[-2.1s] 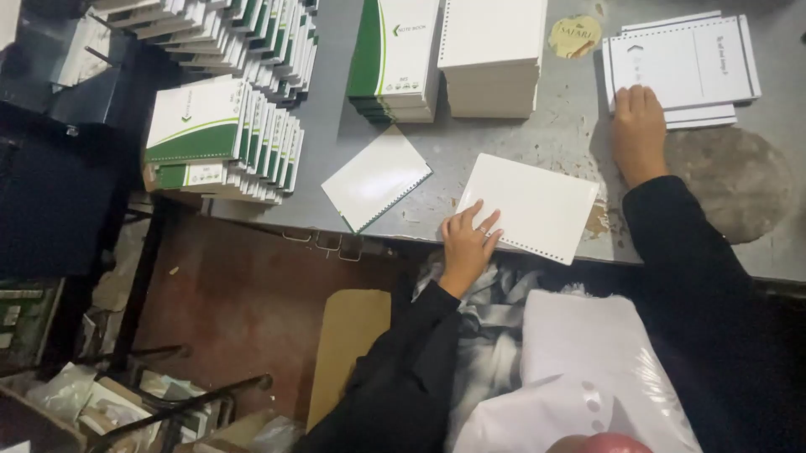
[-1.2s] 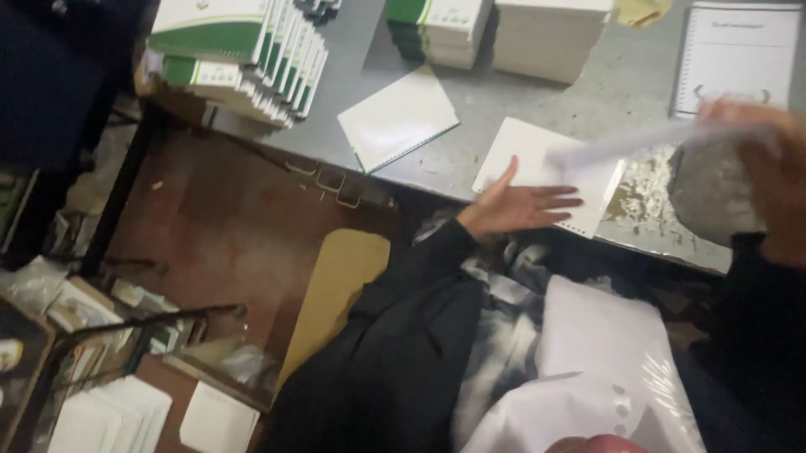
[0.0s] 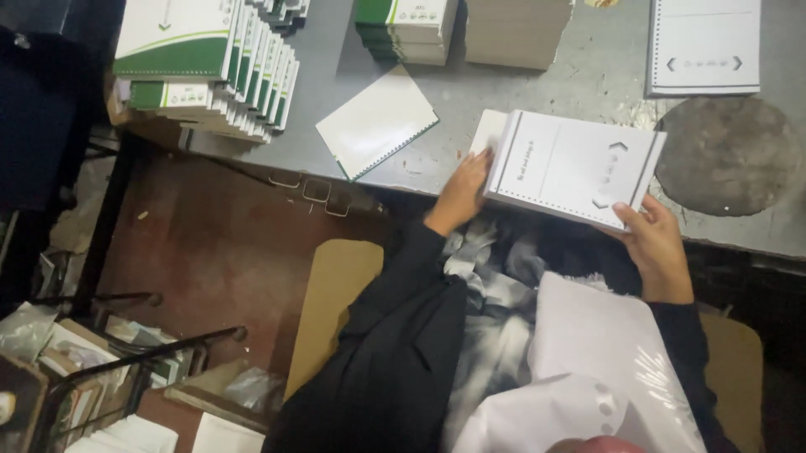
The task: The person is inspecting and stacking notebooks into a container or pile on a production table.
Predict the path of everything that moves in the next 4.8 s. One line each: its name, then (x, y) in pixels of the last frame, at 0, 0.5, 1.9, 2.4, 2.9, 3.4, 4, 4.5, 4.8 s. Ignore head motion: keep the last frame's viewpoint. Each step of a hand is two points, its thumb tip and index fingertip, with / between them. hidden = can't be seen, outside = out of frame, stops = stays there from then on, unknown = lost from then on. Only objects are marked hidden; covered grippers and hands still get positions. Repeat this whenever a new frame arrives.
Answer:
printed block of punched pages: (574, 167) (562, 159) (556, 175) (544, 161) stops
left hand: (487, 186)/(499, 155) (487, 167)/(477, 150) (480, 167)/(486, 154) (484, 168)/(476, 158) (485, 172)/(477, 161) (485, 172)/(476, 158) (475, 168)/(475, 159) stops
right hand: (615, 205)/(614, 188) (598, 193)/(595, 172) (599, 184)/(602, 195) (590, 187)/(604, 168) (589, 197)/(601, 179) (586, 197)/(600, 178) (592, 195)/(593, 184) (592, 196)/(596, 177) (591, 191)/(603, 174)

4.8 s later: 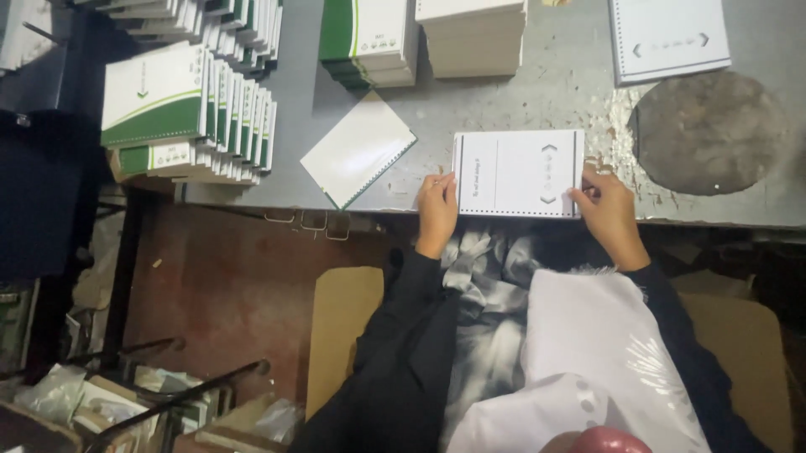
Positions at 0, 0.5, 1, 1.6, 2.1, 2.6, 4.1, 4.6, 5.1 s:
printed block of punched pages: (519, 174) (516, 176) (516, 176) (516, 176) hidden hidden hidden hidden (526, 152)
green and white notebook cover: (358, 148) (359, 155) (358, 163) (490, 180) (529, 159) (525, 165) (519, 175) (521, 199) (531, 188)
left hand: (452, 180)/(453, 174) (414, 225)/(364, 171) (340, 222)/(340, 209) (423, 209)/(413, 196) (459, 191)/(452, 173) (457, 197)/(449, 179) (461, 217)/(431, 188) (456, 223)/(465, 221) (462, 223)/(456, 216)
right hand: (572, 191)/(581, 172) (604, 183)/(605, 168) (564, 200)/(557, 186) (522, 224)/(536, 193) (578, 189)/(592, 160) (573, 194)/(583, 176) (584, 205)/(622, 175) (584, 227)/(615, 218) (574, 225)/(592, 202)

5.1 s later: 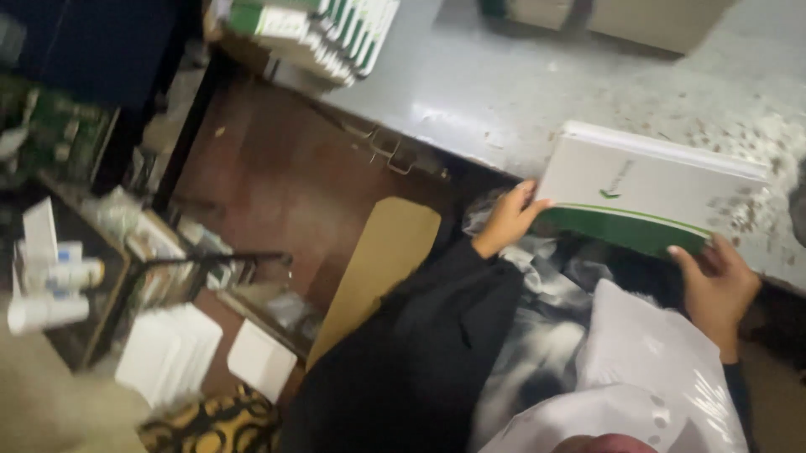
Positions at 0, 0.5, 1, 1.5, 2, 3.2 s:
printed block of punched pages: (661, 150) (681, 162) (666, 171) (648, 180) (650, 179) hidden
white punched back cover: hidden (683, 155) (669, 162) (651, 171) (651, 171) hidden
green and white notebook cover: (645, 191) (669, 182) (655, 193) (639, 197) (636, 194) (426, 111)
left hand: (551, 200)/(546, 190) (571, 170)/(572, 156) (571, 172)/(569, 148) (564, 172)/(562, 161) (562, 172)/(564, 154) (312, 100)/(337, 84)
right hand: (673, 248)/(707, 232) (699, 219)/(716, 215) (705, 219)/(723, 212) (708, 224)/(714, 212) (772, 230)/outside (467, 117)/(461, 111)

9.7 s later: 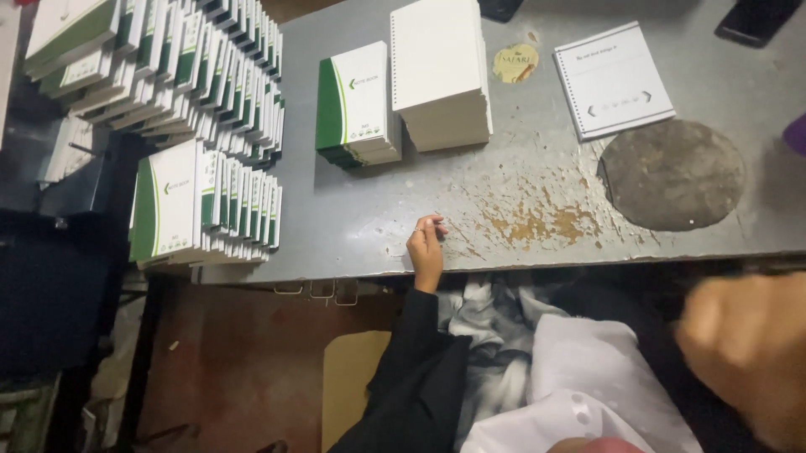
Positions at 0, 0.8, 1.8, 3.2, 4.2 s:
green and white notebook cover: (353, 96) (353, 96) (340, 114) (360, 227) (357, 227)
left hand: (428, 222)/(442, 222) (432, 221)/(436, 220) (333, 173)/(334, 160) (386, 204)/(384, 196) (425, 124)/(420, 94)
right hand: outside/(771, 406) (573, 214)/(573, 197) (562, 216)/(559, 207) (572, 217)/(568, 207) (576, 223)/(567, 205)

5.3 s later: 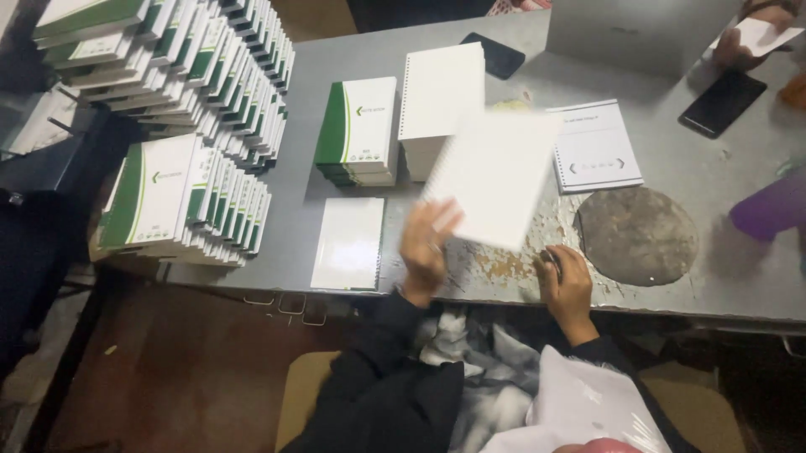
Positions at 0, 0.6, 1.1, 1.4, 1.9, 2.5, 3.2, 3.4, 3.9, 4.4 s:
white punched back cover: (491, 176) (526, 245) (504, 259) (490, 249) stops
left hand: (449, 226)/(464, 213) (510, 298)/(514, 288) (462, 267)/(444, 253) (451, 260)/(432, 251) (453, 260)/(434, 251) stops
right hand: (546, 264)/(548, 248) (529, 290)/(529, 277) (561, 244)/(565, 242) (569, 197)/(579, 174) (564, 190)/(574, 176) (576, 186)/(568, 175) (565, 187)/(571, 182) (566, 186)/(569, 181) (584, 186)/(565, 175) (577, 175)/(566, 160)

